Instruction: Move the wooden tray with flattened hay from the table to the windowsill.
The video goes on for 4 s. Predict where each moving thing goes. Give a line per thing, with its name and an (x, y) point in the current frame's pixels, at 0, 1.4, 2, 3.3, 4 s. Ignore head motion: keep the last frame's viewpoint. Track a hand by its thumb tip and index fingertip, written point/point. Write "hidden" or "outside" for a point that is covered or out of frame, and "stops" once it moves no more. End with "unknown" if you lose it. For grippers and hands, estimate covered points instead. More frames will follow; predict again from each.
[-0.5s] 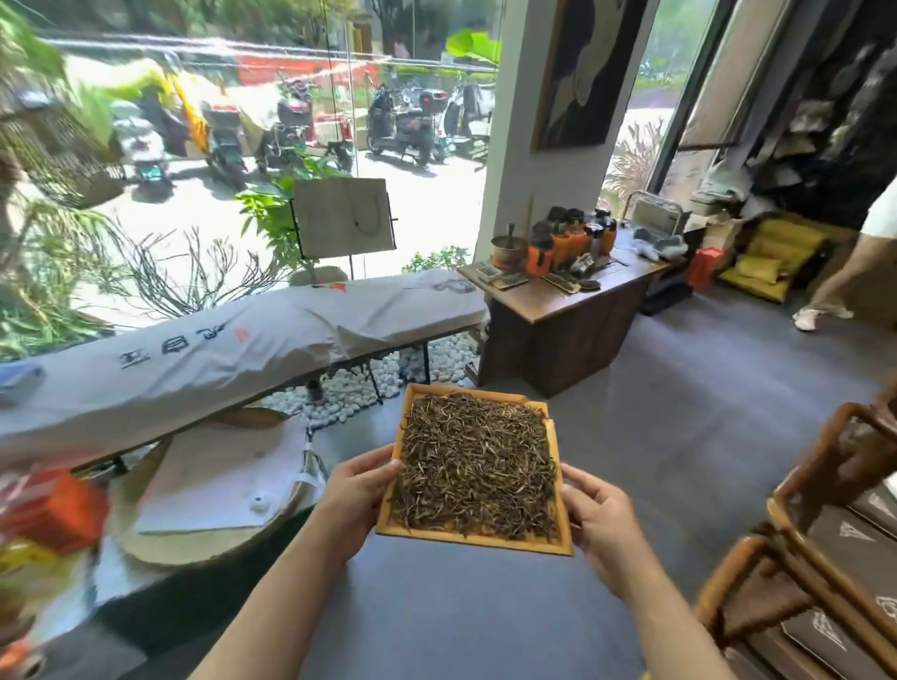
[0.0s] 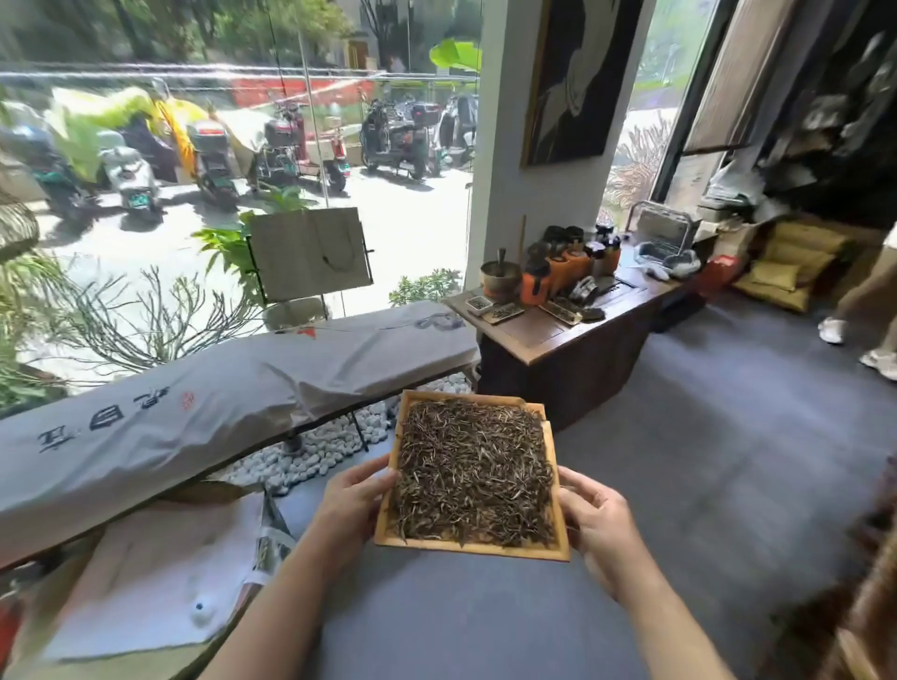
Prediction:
square wooden tray of dried leaves: (472, 474) (736, 299) (670, 254) (549, 315) (537, 329)
left hand: (397, 482)/(406, 463) (685, 291)/(696, 287) (637, 253)/(642, 250) (540, 327)/(531, 323) (523, 340)/(516, 339)
right hand: (551, 492)/(541, 473) (792, 319)/(782, 309) (711, 259)/(705, 257) (571, 313)/(566, 306) (560, 319)/(553, 321)

